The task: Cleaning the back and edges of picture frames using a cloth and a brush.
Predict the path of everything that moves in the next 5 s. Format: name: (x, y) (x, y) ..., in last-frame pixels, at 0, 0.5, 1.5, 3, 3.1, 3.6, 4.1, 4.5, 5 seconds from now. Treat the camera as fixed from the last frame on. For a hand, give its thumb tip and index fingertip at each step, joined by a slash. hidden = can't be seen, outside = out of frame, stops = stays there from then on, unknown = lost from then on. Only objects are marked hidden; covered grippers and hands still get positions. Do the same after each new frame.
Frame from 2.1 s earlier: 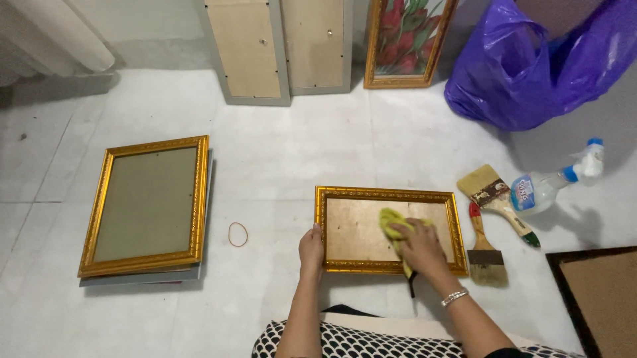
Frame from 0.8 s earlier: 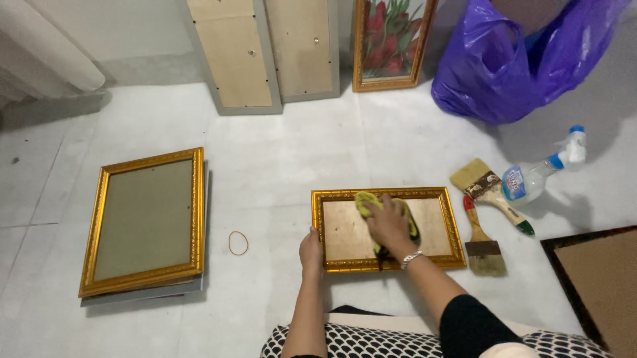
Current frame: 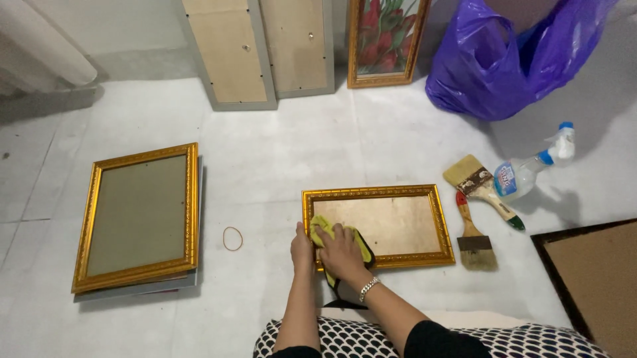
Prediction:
yellow cloth with black trim: (340, 248) (436, 236) (352, 227) (414, 214) (425, 217) (361, 237) (403, 248) (407, 237) (346, 218)
right hand: (324, 249)/(318, 228) (430, 245)/(415, 250) (337, 225)/(336, 207) (408, 207)/(412, 195) (423, 211)/(430, 200) (337, 234)/(339, 215) (397, 242)/(389, 229) (387, 229)/(393, 213) (329, 212)/(327, 197)

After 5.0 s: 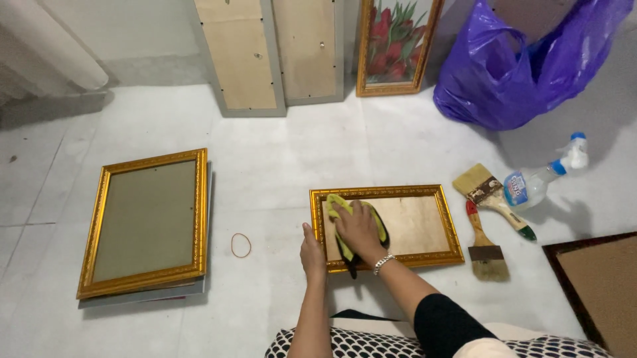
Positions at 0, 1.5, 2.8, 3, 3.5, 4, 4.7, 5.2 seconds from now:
yellow cloth with black trim: (354, 226) (428, 222) (361, 237) (403, 240) (394, 232) (367, 241) (358, 243) (355, 236)
left hand: (306, 219)/(317, 230) (301, 222)/(325, 225) (302, 224)/(328, 223) (302, 224)/(330, 224) (308, 222)/(332, 224) (293, 232)/(334, 219) (298, 234)/(328, 218) (300, 235)/(330, 219)
right hand: (338, 220)/(336, 204) (419, 214)/(428, 204) (350, 257)/(342, 255) (388, 252)/(382, 251) (374, 250)/(370, 246) (342, 248)/(336, 238) (331, 248)/(327, 235) (330, 228)/(328, 213)

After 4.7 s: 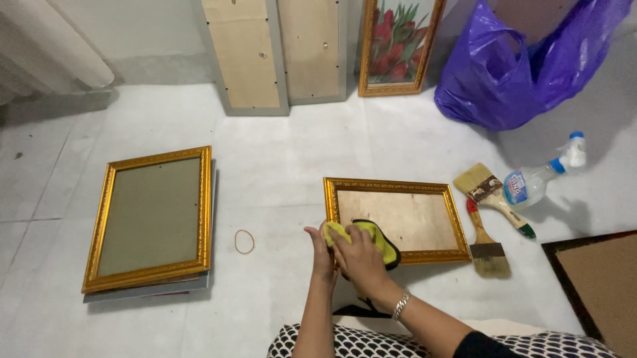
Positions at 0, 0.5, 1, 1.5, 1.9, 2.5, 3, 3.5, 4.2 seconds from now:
yellow cloth with black trim: (361, 241) (359, 233) (362, 213) (373, 260) (362, 204) (392, 255) (382, 250) (478, 238) (486, 236)
left hand: (302, 230)/(332, 216) (305, 232)/(333, 217) (313, 230)/(336, 216) (303, 232)/(333, 215) (312, 228)/(333, 216) (336, 225)/(337, 217) (348, 234)/(336, 216) (332, 228)/(320, 221) (326, 228)/(319, 224)
right hand: (335, 245)/(331, 232) (334, 225)/(332, 211) (332, 203)/(333, 193) (340, 261)/(336, 249) (331, 194)/(331, 185) (388, 270)/(356, 265) (359, 268)/(345, 254) (461, 256)/(456, 248) (474, 249)/(466, 247)

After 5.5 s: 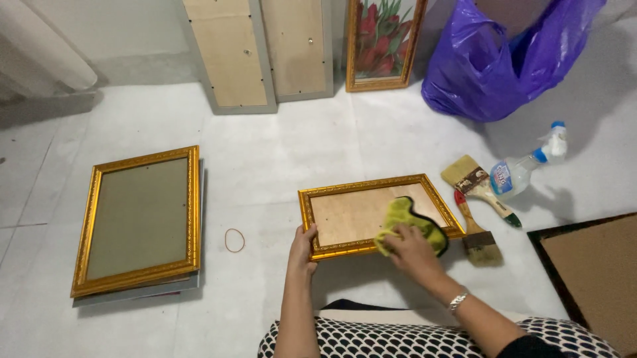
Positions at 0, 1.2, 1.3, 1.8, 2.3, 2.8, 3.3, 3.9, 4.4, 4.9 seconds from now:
gold picture frame with light wood panel: (376, 214) (373, 213) (372, 212) (349, 204) (337, 208) (368, 209) (360, 196) (370, 204) stops
yellow cloth with black trim: (409, 228) (439, 218) (445, 215) (416, 236) (423, 261) (442, 238) (433, 238) (399, 237) (379, 247) (442, 224)
left hand: (312, 226)/(315, 223) (310, 223)/(308, 220) (309, 224)/(309, 220) (356, 222)/(333, 232) (358, 238)/(362, 244) (358, 235)/(350, 231) (325, 232)/(334, 226) (340, 244)/(357, 243) (343, 243)/(359, 245) (336, 234)/(344, 231)
right hand: (392, 252)/(383, 240) (423, 241)/(414, 234) (431, 238)/(421, 223) (398, 250)/(390, 223) (418, 253)/(408, 228) (443, 233)/(445, 208) (429, 236)/(421, 212) (384, 263)/(380, 260) (356, 279)/(351, 264) (430, 236)/(429, 238)

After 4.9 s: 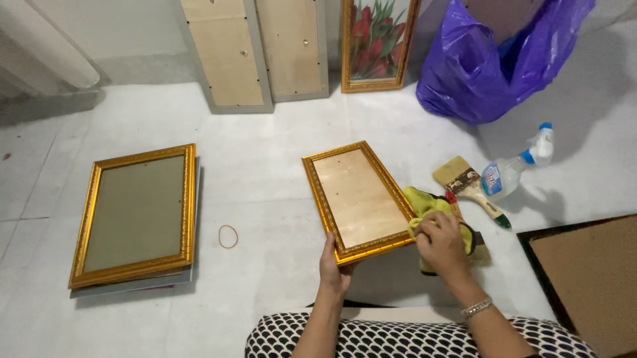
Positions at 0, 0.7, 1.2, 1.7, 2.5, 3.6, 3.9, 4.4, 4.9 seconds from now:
gold picture frame with light wood panel: (361, 199) (360, 198) (368, 196) (362, 199) (378, 201) (355, 203) (362, 203) stops
yellow cloth with black trim: (434, 221) (426, 216) (377, 238) (408, 231) (438, 267) (417, 255) (405, 230) (368, 248) (362, 247)
left hand: (329, 229)/(337, 227) (329, 235)/(346, 226) (338, 234)/(361, 237) (334, 233)/(351, 231) (338, 238)/(348, 239) (305, 227)/(312, 224) (322, 224)/(326, 228) (319, 227)/(336, 231) (328, 231)/(332, 245)
right hand: (422, 232)/(421, 235) (421, 232)/(413, 229) (358, 269)/(354, 259) (377, 253)/(376, 252) (422, 227)/(421, 226) (406, 215)/(416, 215) (383, 224)/(388, 217) (351, 263)/(348, 250) (344, 272)/(338, 259)

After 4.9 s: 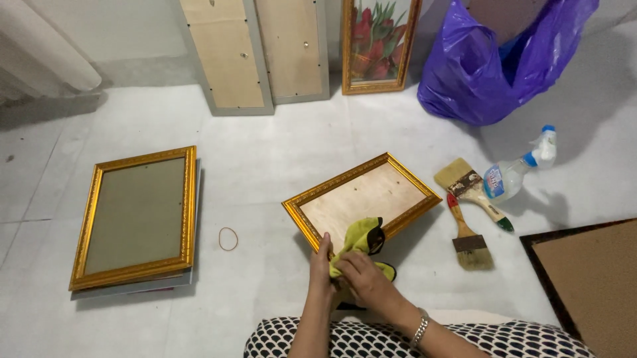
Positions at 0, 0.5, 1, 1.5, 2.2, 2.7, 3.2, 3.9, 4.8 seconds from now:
yellow cloth with black trim: (360, 253) (440, 213) (407, 225) (441, 225) (403, 237) (459, 234) (425, 229) (343, 285) (396, 242)
left hand: (326, 236)/(331, 250) (318, 249)/(317, 250) (318, 249)/(319, 252) (323, 249)/(319, 241) (319, 242)/(320, 242) (313, 249)/(313, 244) (320, 246)/(314, 246) (314, 238)/(319, 242) (311, 244)/(315, 245)
right hand: (342, 277)/(336, 265) (429, 212)/(432, 205) (395, 227)/(395, 220) (429, 211)/(437, 206) (381, 235)/(386, 231) (471, 210)/(478, 209) (439, 206)/(443, 206) (328, 285)/(326, 270) (403, 221)/(403, 215)

